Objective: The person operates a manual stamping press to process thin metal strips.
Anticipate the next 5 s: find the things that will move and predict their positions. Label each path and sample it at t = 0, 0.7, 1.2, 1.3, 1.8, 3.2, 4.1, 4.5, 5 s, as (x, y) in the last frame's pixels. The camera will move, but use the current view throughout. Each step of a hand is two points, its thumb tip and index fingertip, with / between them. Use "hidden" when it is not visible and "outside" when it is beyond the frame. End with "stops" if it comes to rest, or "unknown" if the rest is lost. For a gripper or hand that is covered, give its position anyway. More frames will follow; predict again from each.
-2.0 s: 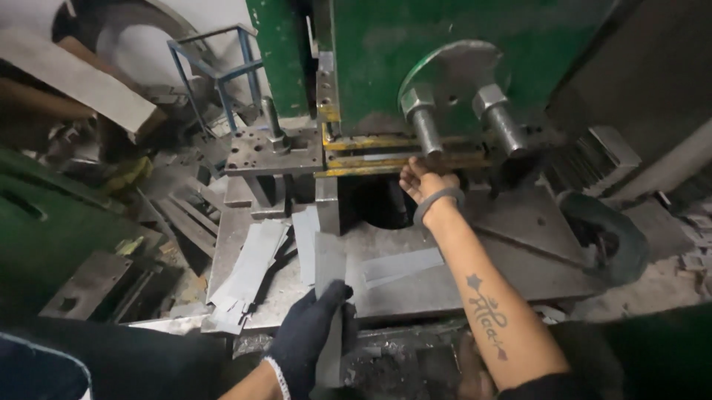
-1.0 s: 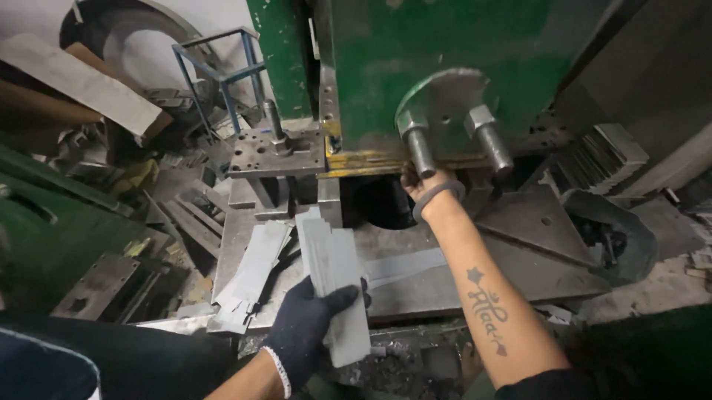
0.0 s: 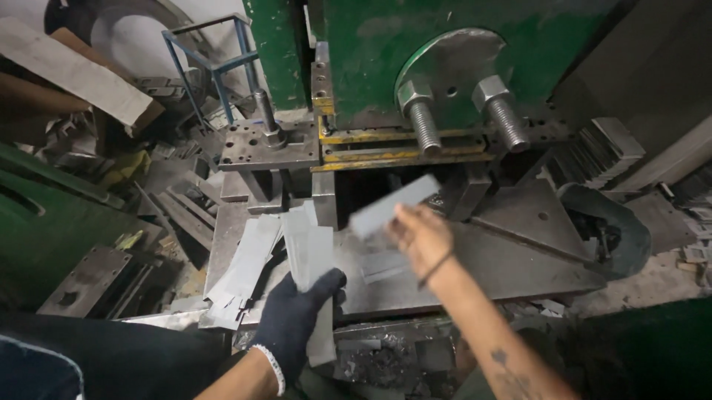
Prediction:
bunch of thin metal strips: (313, 280) (316, 285) (323, 286) (326, 288) (331, 289) (326, 298) (319, 288) (329, 295) (328, 280)
thin grey metal strip: (394, 207) (399, 152) (399, 152) (398, 151) hidden (403, 260) (403, 260) (403, 260) hidden
thin grey metal strip: hidden hidden hidden hidden hidden (395, 155) (397, 151) (401, 189) (407, 237)
left hand: (337, 276)/(338, 280) (342, 282)/(342, 288) (340, 291)/(345, 291) (338, 291)/(345, 286) (344, 292)/(347, 288) (347, 293)/(348, 295) (336, 281)/(343, 283) (333, 298)/(351, 290) (343, 277)/(341, 281)
right hand: (397, 211)/(400, 209) (403, 158)/(403, 159) (407, 155)/(408, 159) (406, 154)/(407, 158) (425, 144)/(411, 146) (403, 161)/(405, 159) (407, 156)/(409, 159) (413, 162)/(415, 152) (411, 242)/(410, 244)

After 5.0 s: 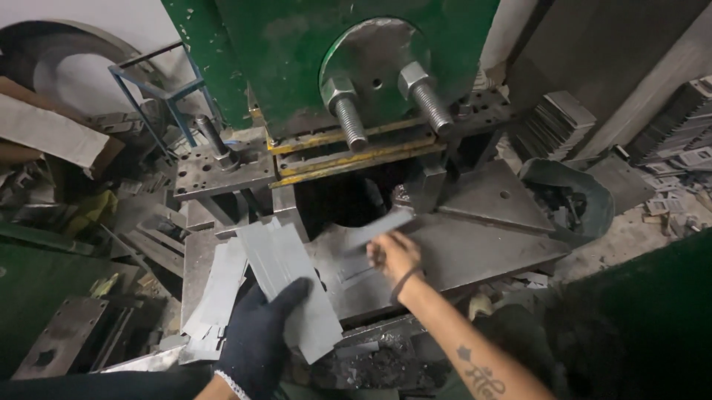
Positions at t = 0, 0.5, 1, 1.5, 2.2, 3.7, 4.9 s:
bunch of thin metal strips: (289, 284) (282, 237) (283, 252) (284, 253) (260, 238) (273, 235) (262, 240)
thin grey metal strip: (375, 230) (376, 251) (378, 249) (364, 255) stops
thin grey metal strip: hidden hidden hidden (304, 254) (356, 144) (357, 140) hidden
thin grey metal strip: hidden hidden hidden hidden (270, 253) (279, 249) (343, 185)
left hand: (303, 279)/(305, 283) (292, 238)/(295, 234) (300, 253)/(297, 248) (301, 255)/(298, 246) (279, 234)/(276, 222) (289, 232)/(287, 225) (284, 227)/(289, 241)
right hand: (380, 235)/(379, 237) (379, 254)/(377, 260) (380, 256)/(379, 263) (359, 243)/(351, 249) (361, 151)/(361, 149) (371, 147)/(364, 144) (352, 187)/(359, 186)

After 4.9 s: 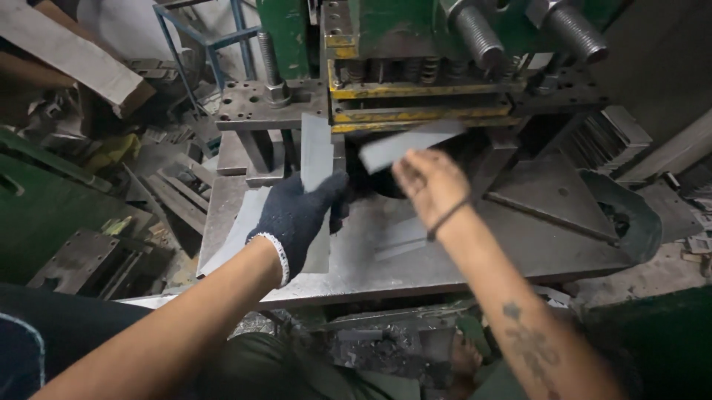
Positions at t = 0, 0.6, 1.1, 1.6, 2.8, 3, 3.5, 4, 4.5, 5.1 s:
bunch of thin metal strips: (317, 187) (319, 189) (331, 196) (334, 193) (326, 183) (328, 185) (329, 187) (334, 190) stops
thin grey metal strip: (412, 144) (412, 109) (419, 105) hidden (418, 224) (418, 224) (418, 224) (418, 224) (418, 224) hidden
thin grey metal strip: hidden hidden hidden hidden (395, 171) (411, 137) (410, 109) (419, 109) (420, 163) (422, 224)
left hand: (345, 176)/(344, 194) (346, 180)/(349, 197) (352, 180)/(361, 197) (351, 197)/(363, 208) (354, 187)/(349, 189) (353, 187)/(349, 189) (355, 191)/(351, 195) (357, 197)/(353, 200) (344, 186)/(351, 189) (349, 190)/(354, 191)
right hand: (412, 154)/(418, 155) (422, 116)/(416, 117) (429, 111)/(428, 114) (429, 113)/(426, 115) (413, 168)/(410, 172) (428, 139)/(426, 146) (425, 114)/(425, 116) (427, 113)/(429, 118) (431, 118)/(428, 114) (428, 229)/(428, 232)

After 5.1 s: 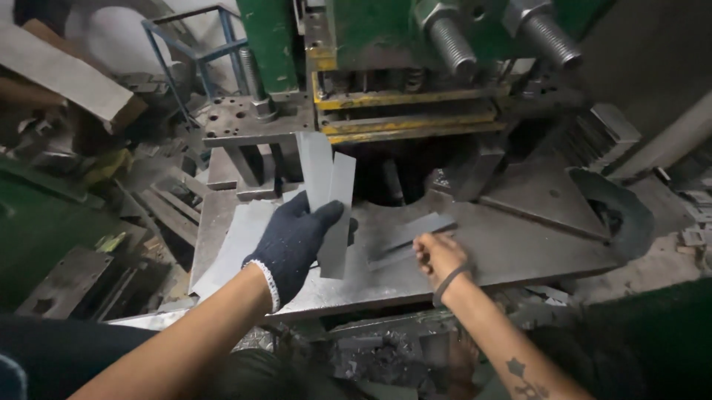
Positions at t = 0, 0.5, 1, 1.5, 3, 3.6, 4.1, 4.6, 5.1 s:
bunch of thin metal strips: (324, 200) (329, 197) (323, 195) (322, 201) (325, 229) (324, 258) (311, 278) (323, 250) (313, 264)
thin grey metal strip: (338, 216) (363, 210) (397, 118) (401, 121) (408, 236) (417, 243) stops
left hand: (337, 205)/(343, 204) (348, 209)/(350, 208) (341, 205)/(343, 205) (340, 205)/(343, 210) (335, 233)/(338, 240) (334, 263)/(336, 265) (313, 287)/(313, 282) (331, 260)/(317, 244) (318, 275)/(315, 265)
right hand: (421, 237)/(421, 240) (383, 203)/(384, 202) (410, 121)/(411, 121) (416, 121)/(419, 124) (405, 245)/(407, 260) (482, 225)/(480, 231) (503, 226)/(499, 226) (548, 165)/(534, 171) (538, 108)/(534, 105)

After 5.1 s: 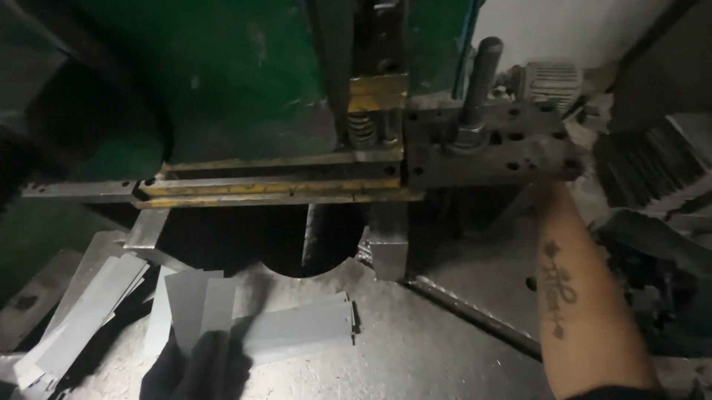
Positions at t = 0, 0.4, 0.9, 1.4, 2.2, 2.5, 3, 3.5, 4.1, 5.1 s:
bunch of thin metal strips: (204, 322) (206, 324) (217, 317) (214, 315) (199, 332) (200, 326) (197, 337) (214, 330) (215, 327) (217, 324)
left hand: (200, 340)/(213, 321) (209, 333)/(215, 320) (216, 325)/(221, 311) (217, 323)/(218, 311) (198, 341)/(205, 333) (236, 355)/(216, 328) (197, 344)/(209, 342) (217, 342)/(216, 327) (218, 337)/(216, 319) (220, 333)/(217, 319)
right hand: (541, 137)/(540, 131) (538, 231)/(539, 223) (435, 316)/(441, 312) (480, 303)/(481, 296) (497, 141)/(491, 132) (470, 167)/(468, 156) (496, 169)/(498, 151) (504, 234)/(519, 227) (426, 238)/(421, 209) (432, 243)/(443, 209)

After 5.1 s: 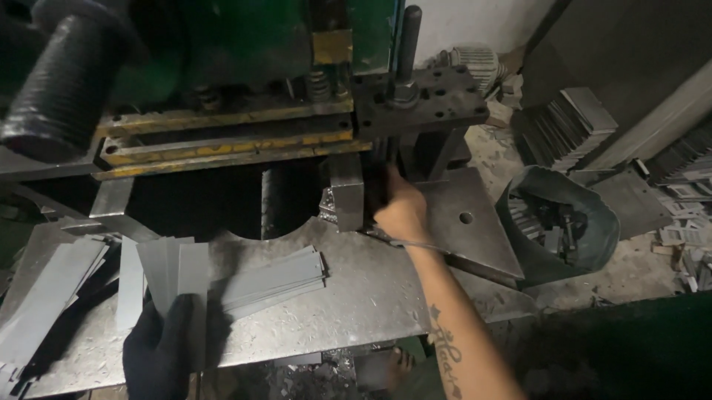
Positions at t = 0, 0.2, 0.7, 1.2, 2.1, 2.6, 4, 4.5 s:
thin grey metal strip: hidden hidden hidden (201, 294) (219, 142) (228, 136) (274, 272) (284, 270)
left hand: (183, 300)/(177, 293) (182, 302)/(179, 291) (179, 305)/(166, 288) (182, 300)/(184, 282) (170, 306)/(185, 302) (169, 302)/(186, 299) unknown
right hand: (377, 197)/(384, 165) (374, 195)/(381, 167) (374, 194)/(382, 168) (253, 287)/(258, 282) (236, 147)/(244, 147) (247, 139)/(257, 142) (277, 279)/(276, 290) (266, 281)/(266, 280)

